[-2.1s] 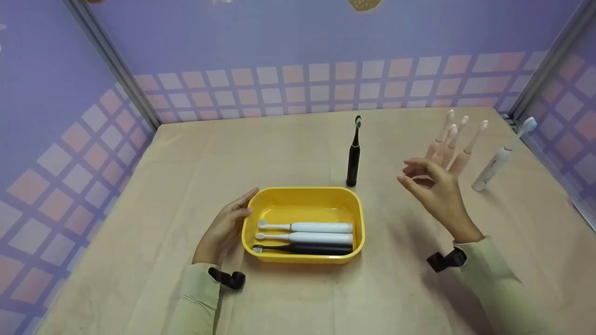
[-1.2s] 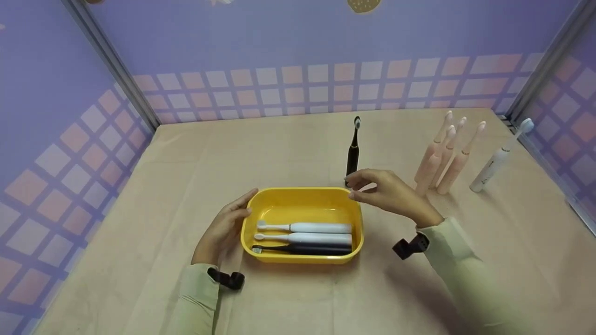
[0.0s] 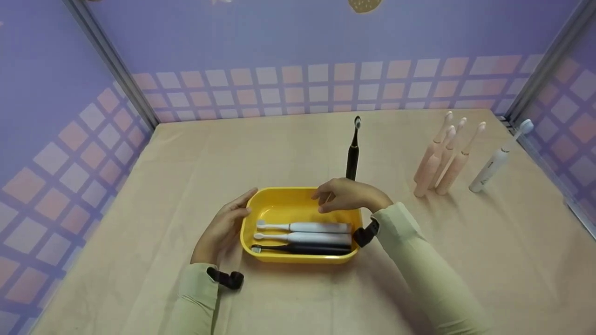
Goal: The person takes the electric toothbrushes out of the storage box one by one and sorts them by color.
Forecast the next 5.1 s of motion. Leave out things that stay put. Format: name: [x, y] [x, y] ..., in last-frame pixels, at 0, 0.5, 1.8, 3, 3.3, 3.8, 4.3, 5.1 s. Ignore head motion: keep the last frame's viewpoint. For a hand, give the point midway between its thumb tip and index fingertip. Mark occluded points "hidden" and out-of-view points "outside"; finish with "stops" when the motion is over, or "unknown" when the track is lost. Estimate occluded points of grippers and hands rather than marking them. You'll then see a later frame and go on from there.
white electric toothbrush with metallic ring: [305, 227] [305, 227] [305, 227] [306, 227] [306, 227] [305, 226] [305, 223] [306, 215]
right hand: [312, 202] [309, 210] [313, 224] [312, 225] [312, 224] [312, 224] [312, 221] [315, 215]

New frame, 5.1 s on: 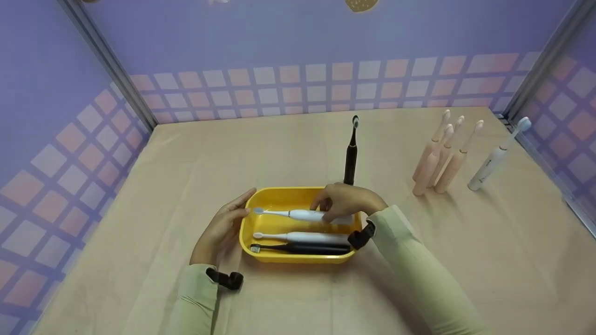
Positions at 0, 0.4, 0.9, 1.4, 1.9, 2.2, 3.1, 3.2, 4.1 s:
white electric toothbrush with metallic ring: [304, 215] [306, 211] [308, 206] [314, 200] [325, 191] [335, 186] [364, 175] [369, 173] [403, 164]
right hand: [314, 214] [316, 212] [318, 207] [324, 202] [334, 194] [343, 190] [371, 180] [376, 178] [405, 171]

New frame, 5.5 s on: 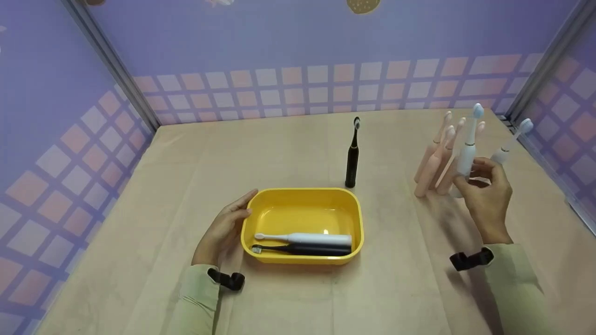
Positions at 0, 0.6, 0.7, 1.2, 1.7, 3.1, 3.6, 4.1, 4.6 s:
white electric toothbrush with metallic ring: [467, 158] [490, 161] [493, 161] [505, 164] [513, 169] [511, 165] stops
right hand: [460, 164] [482, 164] [485, 165] [496, 168] [503, 171] stops

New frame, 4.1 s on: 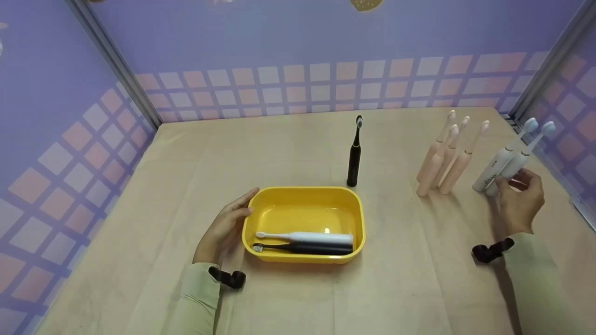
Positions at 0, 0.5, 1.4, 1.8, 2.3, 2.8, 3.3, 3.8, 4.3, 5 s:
right hand: [505, 168] [506, 168] [506, 161] [486, 158] [449, 162] [403, 174] [366, 183] [337, 192] [320, 206] [310, 213]

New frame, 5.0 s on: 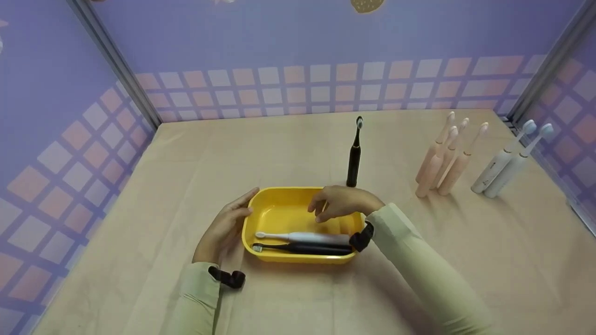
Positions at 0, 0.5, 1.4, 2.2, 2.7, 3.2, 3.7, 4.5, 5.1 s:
right hand: [309, 213] [307, 224] [310, 230] [311, 232] stops

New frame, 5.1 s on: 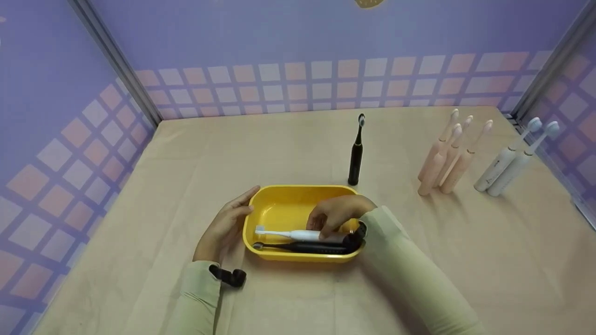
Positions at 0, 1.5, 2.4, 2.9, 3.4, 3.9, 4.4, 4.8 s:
plain white electric toothbrush: [306, 235] [305, 221] [315, 205] [326, 194] [356, 176] [385, 170] [411, 168] [438, 163]
right hand: [312, 233] [310, 222] [318, 207] [328, 196] [355, 181] [384, 176] [409, 173] [434, 168]

